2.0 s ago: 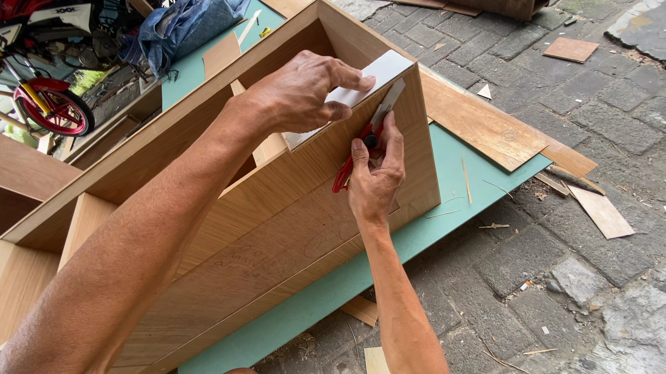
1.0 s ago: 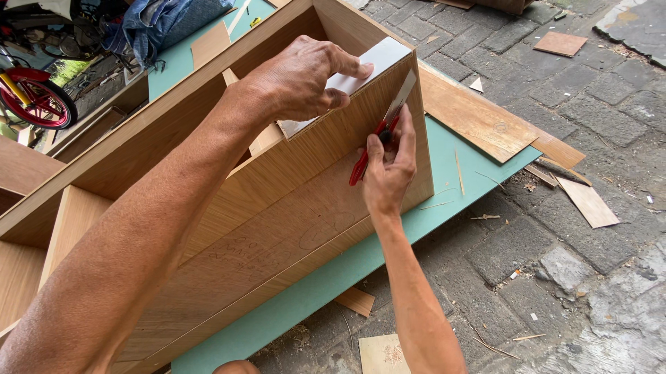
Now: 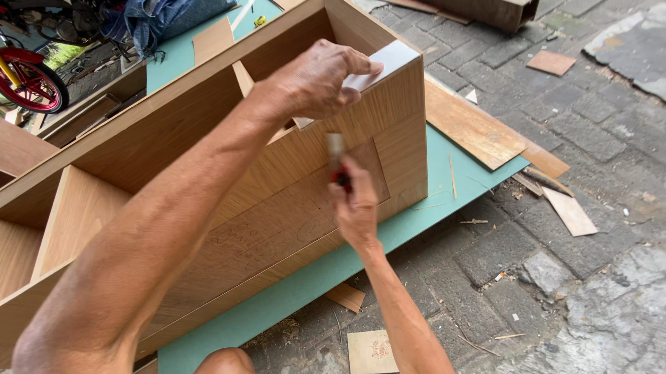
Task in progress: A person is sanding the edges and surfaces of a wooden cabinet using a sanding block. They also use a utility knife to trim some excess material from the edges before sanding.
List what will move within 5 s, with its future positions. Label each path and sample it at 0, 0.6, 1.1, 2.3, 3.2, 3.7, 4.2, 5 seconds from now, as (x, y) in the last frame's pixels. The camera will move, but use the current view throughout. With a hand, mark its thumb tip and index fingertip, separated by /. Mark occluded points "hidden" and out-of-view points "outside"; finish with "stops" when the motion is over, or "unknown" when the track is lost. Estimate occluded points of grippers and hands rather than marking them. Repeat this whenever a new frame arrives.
white laminated plywood strip: (362, 79) (276, 238) (278, 263) (386, 67) (385, 70) (383, 71) (382, 70) (386, 66)
red utility knife: (338, 166) (421, 84) (444, 109) (412, 115) (380, 118) (369, 129) (391, 117) (373, 120)
left hand: (357, 96)/(381, 65) (278, 253)/(265, 201) (278, 275)/(270, 226) (378, 78)/(408, 48) (379, 88)/(401, 57) (376, 87)/(405, 57) (376, 87)/(403, 56) (379, 79)/(408, 52)
right hand: (333, 183)/(343, 158) (385, 70)/(409, 90) (415, 89)/(432, 105) (403, 122)/(423, 104) (371, 116)/(398, 98) (358, 132)/(376, 113) (385, 119)/(411, 100) (362, 120)/(386, 102)

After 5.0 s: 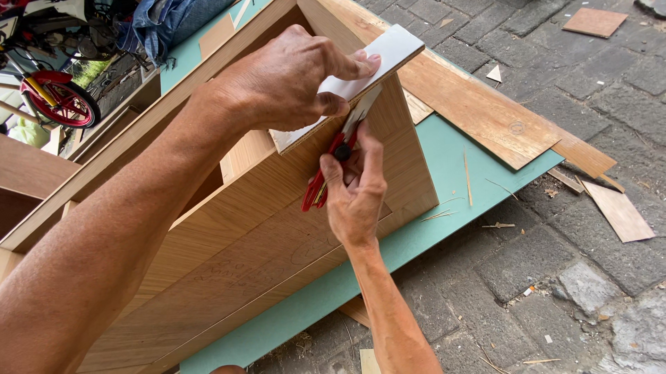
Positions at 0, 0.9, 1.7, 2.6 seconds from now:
white laminated plywood strip: (349, 85) (240, 153) (256, 150) (338, 102)
red utility knife: (340, 152) (414, 82) (428, 87) (354, 155)
left hand: (341, 103)/(376, 64) (252, 188)/(250, 98) (258, 184)/(264, 103) (337, 124)/(362, 77)
right hand: (325, 155)/(356, 127) (381, 74)/(387, 75) (388, 81)/(396, 75) (341, 157)/(374, 129)

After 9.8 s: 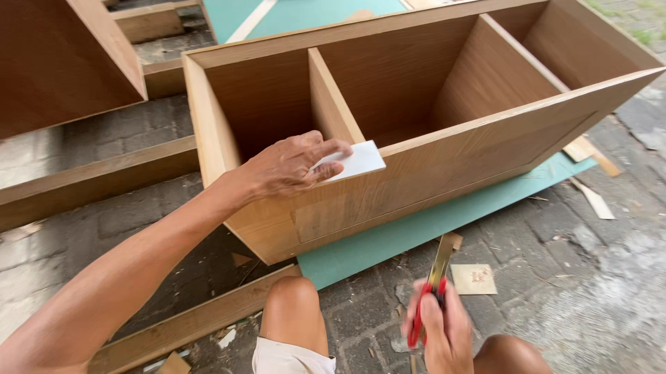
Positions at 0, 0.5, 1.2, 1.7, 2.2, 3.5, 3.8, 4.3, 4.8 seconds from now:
red utility knife: (432, 291) (363, 250) (361, 224) (360, 200) (352, 194) (289, 231) (351, 202) (338, 199) (323, 219)
left hand: (341, 169)/(350, 156) (359, 151)/(356, 144) (359, 147)/(336, 153) (363, 146)/(338, 153) (368, 148)/(331, 150) stops
right hand: (430, 299)/(416, 292) (372, 246)/(357, 248) (365, 229)/(369, 211) (360, 202)/(385, 187) (349, 198)/(374, 182) (286, 234)/(309, 213) (352, 205)/(376, 188) (334, 200)/(362, 186) (318, 224)/(342, 206)

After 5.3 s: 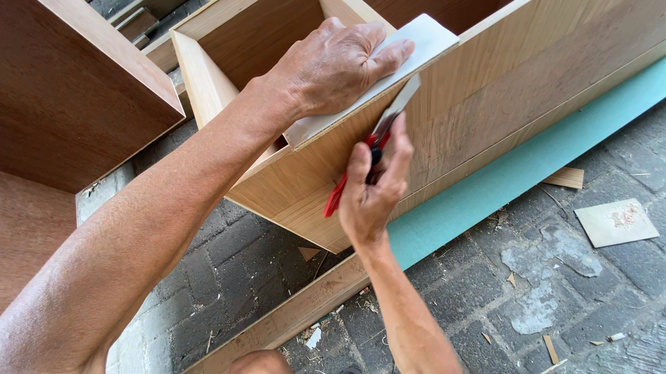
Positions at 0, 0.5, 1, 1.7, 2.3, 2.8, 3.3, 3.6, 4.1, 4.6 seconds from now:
white laminated plywood strip: (373, 81) (356, 94) (323, 115) (337, 148) (566, 254) outside hidden hidden outside outside
red utility knife: (373, 149) (342, 181) (331, 178) (415, 236) (558, 208) outside hidden hidden outside outside
left hand: (409, 46)/(365, 72) (387, 62)/(343, 84) (352, 83)/(307, 103) (350, 115)/(321, 110) (580, 237)/(573, 231) outside unknown
right hand: (364, 149)/(402, 118) (334, 188)/(365, 154) (318, 183)/(354, 151) (420, 235)/(420, 225) (568, 208)/(539, 224) unknown

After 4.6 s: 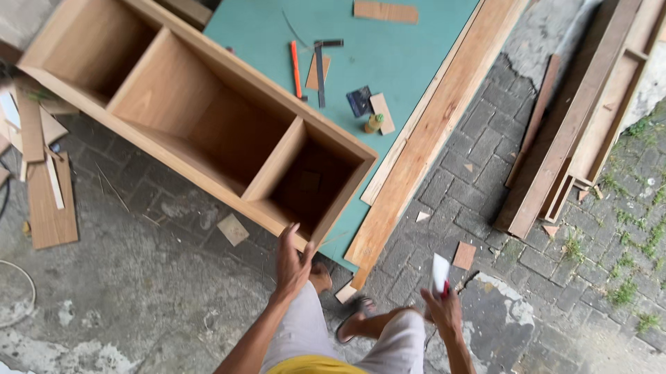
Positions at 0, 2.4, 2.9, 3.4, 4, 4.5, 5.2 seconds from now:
white laminated plywood strip: (439, 276) (368, 65) (233, 24) (222, 42) (220, 26) (216, 85) outside
red utility knife: (445, 290) hidden hidden hidden hidden hidden (334, 247)
reddish-brown sanding block: hidden (228, 60) (228, 60) (228, 60) (226, 36) (226, 85) outside
left hand: (309, 243)/(295, 227) (352, 165)/(340, 149) (163, 51)/(147, 39) (163, 61)/(162, 47) (160, 64)/(162, 48) (154, 42)/(140, 23) outside
right hand: (421, 292)/(431, 297) (359, 79)/(365, 57) (234, 8)/(246, 31) (228, 37)/(230, 41) (222, 24)/(222, 28) (226, 65)/(231, 67) outside

